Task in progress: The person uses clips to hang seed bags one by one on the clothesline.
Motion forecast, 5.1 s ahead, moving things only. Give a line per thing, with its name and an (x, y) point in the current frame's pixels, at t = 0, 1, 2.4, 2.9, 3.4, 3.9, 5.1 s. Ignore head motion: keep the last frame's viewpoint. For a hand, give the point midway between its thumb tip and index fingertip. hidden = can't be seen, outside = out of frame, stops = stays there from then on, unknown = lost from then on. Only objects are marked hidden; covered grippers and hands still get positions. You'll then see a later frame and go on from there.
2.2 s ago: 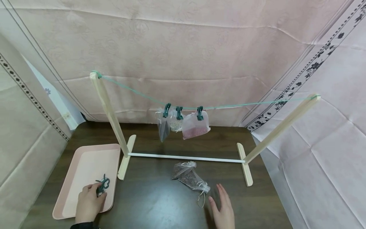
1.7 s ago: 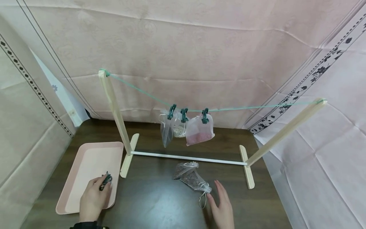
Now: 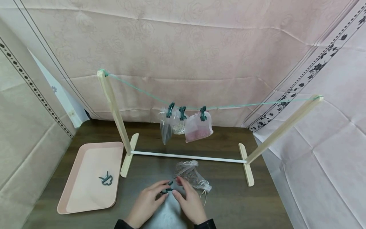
dark green plastic clip: (166, 188) (170, 194) (170, 194) (170, 194) (170, 194) (171, 193) (203, 188)
left hand: (169, 190) (170, 198) (166, 196) (167, 196) (167, 196) (168, 195) (185, 169)
right hand: (175, 183) (170, 194) (172, 195) (173, 194) (173, 195) (175, 195) (206, 193)

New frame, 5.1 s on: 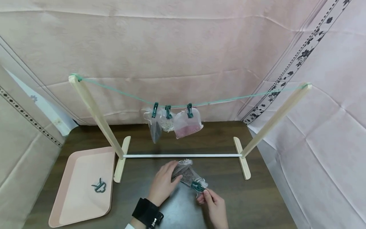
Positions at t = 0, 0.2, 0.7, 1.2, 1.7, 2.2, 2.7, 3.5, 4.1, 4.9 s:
dark green plastic clip: (198, 187) (201, 189) (204, 191) (204, 192) (203, 192) (207, 186) (221, 169) (238, 130) (234, 113) (220, 107)
sheer mesh bag of dark seeds: (182, 166) (182, 166) (186, 167) (185, 172) (181, 173) (180, 177) (191, 170) (216, 152) (210, 133) (206, 130)
left hand: (179, 169) (182, 166) (186, 166) (187, 172) (181, 173) (182, 168) (192, 160) (217, 132) (212, 113) (208, 111)
right hand: (201, 192) (205, 194) (208, 196) (208, 197) (207, 197) (211, 191) (223, 175) (241, 136) (241, 117) (225, 108)

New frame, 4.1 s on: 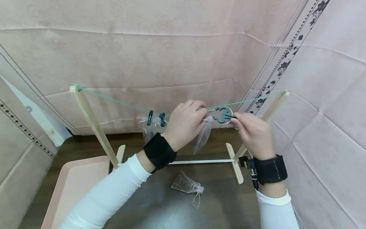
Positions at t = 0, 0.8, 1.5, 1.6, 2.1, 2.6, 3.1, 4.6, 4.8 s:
dark green plastic clip: (224, 115) (211, 111) (205, 114) (204, 115) (203, 117) (203, 119) (201, 120) stops
sheer mesh bag of dark seeds: (202, 135) (199, 132) (194, 132) (193, 133) (194, 134) stops
left hand: (204, 116) (201, 115) (198, 117) (198, 117) (197, 118) (196, 119) (195, 120) (182, 129) (178, 135)
right hand: (230, 119) (215, 111) (209, 114) (209, 115) (207, 117) (206, 120) (203, 124) (203, 127) (203, 129)

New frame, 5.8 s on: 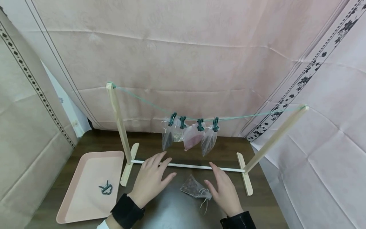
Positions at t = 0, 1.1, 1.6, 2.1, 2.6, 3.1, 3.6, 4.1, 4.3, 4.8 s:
left hand: (172, 167) (152, 181) (147, 184) (137, 183) (116, 183) (101, 184) (109, 189) (109, 192) (109, 192) (108, 195)
right hand: (206, 171) (205, 185) (205, 186) (206, 188) (210, 194) (215, 198) (218, 200) stops

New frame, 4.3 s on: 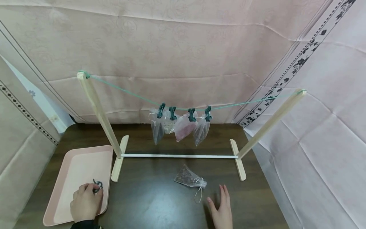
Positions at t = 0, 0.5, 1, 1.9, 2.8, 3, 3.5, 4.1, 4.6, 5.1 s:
dark green plastic clip: (98, 186) (98, 186) (97, 183) (130, 177) (157, 182) (161, 184) (161, 188) (160, 190) (161, 191) (163, 191)
left hand: (99, 190) (98, 192) (98, 187) (130, 182) (153, 185) (154, 185) (153, 184) (152, 185) (153, 186) (158, 188)
right hand: (213, 191) (212, 191) (211, 192) (189, 177) (168, 178) (164, 180) (160, 186) (161, 189) (162, 192) (165, 195)

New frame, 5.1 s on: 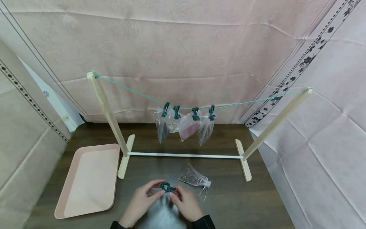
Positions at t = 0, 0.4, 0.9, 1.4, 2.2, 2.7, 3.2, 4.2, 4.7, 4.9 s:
dark green plastic clip: (167, 188) (168, 189) (167, 193) (168, 194) (168, 194) (169, 192) (170, 192) (200, 188) (212, 187) (213, 187)
left hand: (163, 185) (165, 189) (164, 194) (165, 195) (165, 195) (166, 192) (167, 192) (191, 184) (203, 187) (204, 188)
right hand: (169, 192) (173, 195) (173, 196) (173, 196) (173, 196) (174, 195) (175, 198) (203, 195) (214, 194) (215, 195)

